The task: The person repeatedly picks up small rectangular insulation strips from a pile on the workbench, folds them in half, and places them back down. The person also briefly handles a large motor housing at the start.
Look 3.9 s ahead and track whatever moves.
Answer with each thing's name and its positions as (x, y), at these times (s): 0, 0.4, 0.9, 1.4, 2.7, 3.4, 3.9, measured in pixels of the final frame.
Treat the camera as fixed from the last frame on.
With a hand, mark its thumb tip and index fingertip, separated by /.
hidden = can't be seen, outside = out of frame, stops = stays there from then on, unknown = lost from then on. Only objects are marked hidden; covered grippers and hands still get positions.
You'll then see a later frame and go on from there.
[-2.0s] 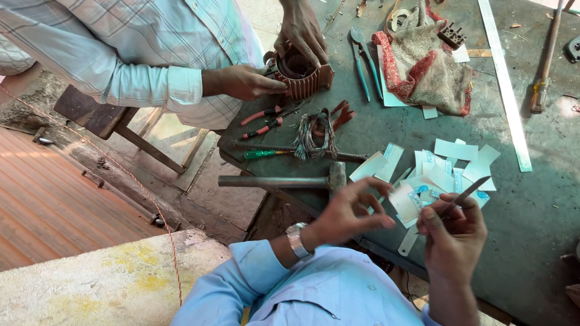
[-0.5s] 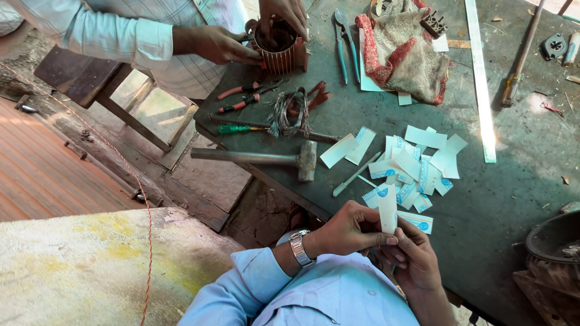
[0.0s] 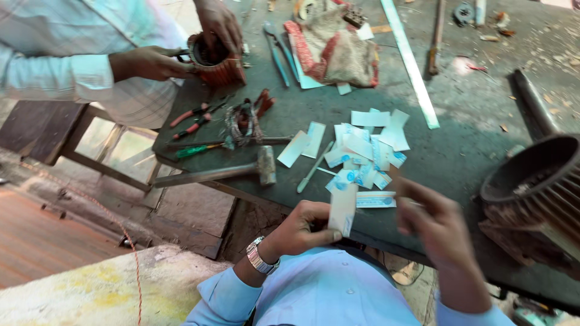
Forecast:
flat steel blade: (401, 195) (356, 188) (349, 199) (353, 191) stops
white insulation strip with blue print: (342, 209) (347, 208) (348, 214) (358, 210) stops
left hand: (336, 235)/(341, 229) (348, 226)/(355, 213) (352, 214)/(362, 208) (361, 207)/(366, 205) stops
right hand: (408, 208)/(402, 183) (352, 212)/(354, 192) (366, 213)/(365, 200) (373, 210)/(373, 203) (370, 210)/(370, 201) (367, 212)/(369, 200) (368, 205)/(363, 190)

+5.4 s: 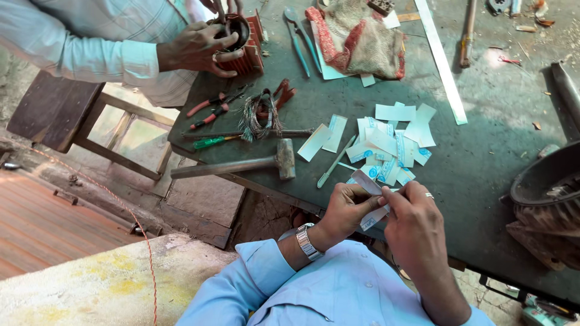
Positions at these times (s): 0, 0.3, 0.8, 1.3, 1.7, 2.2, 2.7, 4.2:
flat steel blade: (369, 184) (359, 173) (373, 179) (425, 191) (407, 212) (421, 214) (427, 188) (438, 190)
white insulation strip with blue print: (375, 216) (366, 209) (367, 195) (377, 216) (384, 205) (390, 210) (388, 202) (394, 211)
left hand: (383, 200)/(388, 199) (376, 183)/(381, 189) (375, 188)/(379, 184) (382, 203)/(386, 195) (386, 208)/(387, 201) (390, 216)/(393, 211) (388, 205)/(389, 200) (394, 212)/(394, 202)
right hand: (390, 204)/(384, 188) (376, 196)/(376, 179) (386, 202)/(390, 179) (394, 209)/(395, 198) (392, 209)/(396, 202) (397, 212)/(401, 203) (394, 209)/(396, 200) (403, 208)/(404, 202)

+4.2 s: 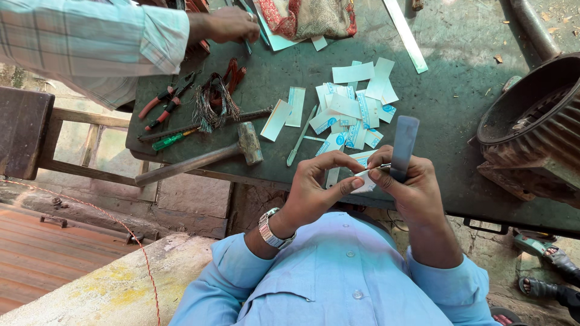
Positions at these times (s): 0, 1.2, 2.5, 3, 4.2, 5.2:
flat steel blade: (403, 149) (404, 139) (419, 143) (414, 159) (391, 150) (407, 147)
white insulation strip with blue print: (362, 180) (359, 186) (363, 193) (364, 182) (354, 187) (354, 180)
right hand: (371, 174)/(371, 168) (373, 172)/(370, 168) (380, 173)/(376, 171) (379, 173)/(375, 169) (380, 192)/(379, 186) (379, 185)/(376, 177)

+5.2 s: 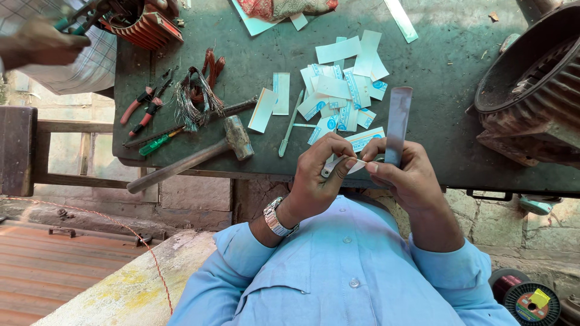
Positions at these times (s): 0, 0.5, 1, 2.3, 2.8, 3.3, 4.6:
flat steel blade: (397, 126) (378, 161) (399, 130) (396, 124) (363, 147) (374, 148) (449, 144)
white insulation strip with blue print: (345, 166) (347, 169) (346, 167) (351, 168) (356, 168) (375, 172) (424, 173)
left hand: (355, 160)/(349, 156) (354, 167)/(352, 162) (353, 165)/(350, 160) (354, 160)/(351, 157) (359, 161)/(354, 158) (380, 166)/(373, 165) (422, 165)/(416, 160)
right hand: (372, 168)/(368, 160) (367, 167)/(369, 164) (366, 168)/(366, 162) (386, 161)/(380, 150) (371, 164)/(364, 140) (385, 166)/(372, 147) (455, 175)/(448, 144)

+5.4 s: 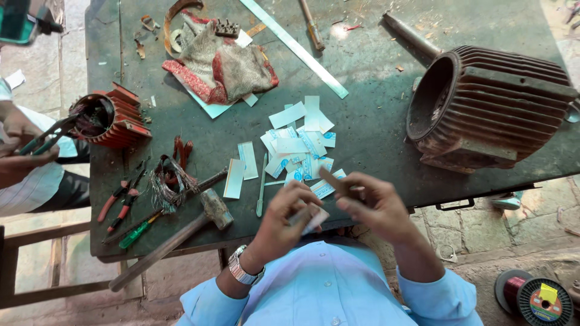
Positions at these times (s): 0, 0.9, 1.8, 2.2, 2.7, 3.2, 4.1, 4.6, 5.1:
flat steel blade: (336, 184) (377, 160) (355, 172) (347, 176) (304, 183) (370, 151) (372, 158) (309, 171) (339, 163)
white insulation strip with blue print: (313, 218) (319, 176) (304, 199) (301, 204) (288, 191) (345, 161) (349, 155) stops
white insulation strip with blue print: (327, 186) (327, 186) (327, 186) (327, 186) (327, 186) (327, 186) (327, 186) (312, 182) (323, 176)
white insulation strip: (291, 145) (291, 145) (291, 145) (291, 145) (291, 145) (291, 145) (249, 155) (266, 169) (280, 167)
left hand: (312, 210)/(315, 201) (322, 205)/(309, 197) (321, 220)/(319, 218) (308, 224)/(308, 222) (303, 214)/(302, 215) (300, 203)/(298, 205) (253, 149)/(257, 144) (266, 165)/(257, 153) (317, 183)/(315, 173)
right hand: (344, 203)/(341, 187) (346, 191)/(358, 181) (324, 209)/(304, 204) (345, 190)/(338, 184) (314, 207)/(306, 181) (359, 179)/(362, 159) (370, 174)/(373, 157) (320, 190)/(320, 170) (326, 188)/(340, 171)

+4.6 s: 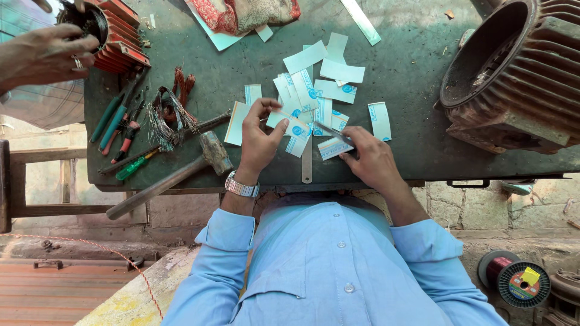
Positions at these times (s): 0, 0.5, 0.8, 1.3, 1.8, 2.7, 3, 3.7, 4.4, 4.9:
flat steel blade: (334, 134) (372, 131) (363, 140) (343, 152) (342, 153) (339, 153) (339, 153) (338, 153) (342, 155) (337, 149)
white insulation strip with blue print: (335, 147) (352, 142) (346, 157) (351, 172) (353, 176) (350, 177) (349, 177) (349, 177) (352, 177) (345, 176)
white insulation strip: (288, 125) (304, 124) stops
left hand: (289, 120)/(281, 105) (343, 149)/(343, 137) (340, 152)/(347, 142) (351, 165)/(354, 158) (354, 167)/(357, 160) (353, 166)/(353, 161) (352, 166)/(352, 161) (351, 165)/(351, 161) (353, 166)/(353, 162) (349, 160)/(350, 158)
right hand: (343, 157)/(346, 134) (352, 156)/(370, 140) (371, 159)/(367, 140) (364, 168)/(361, 158) (364, 170)/(363, 158) (361, 170)/(360, 159) (359, 170)/(358, 158) (360, 169)/(358, 158) (362, 168)/(355, 151) (356, 163)/(354, 155)

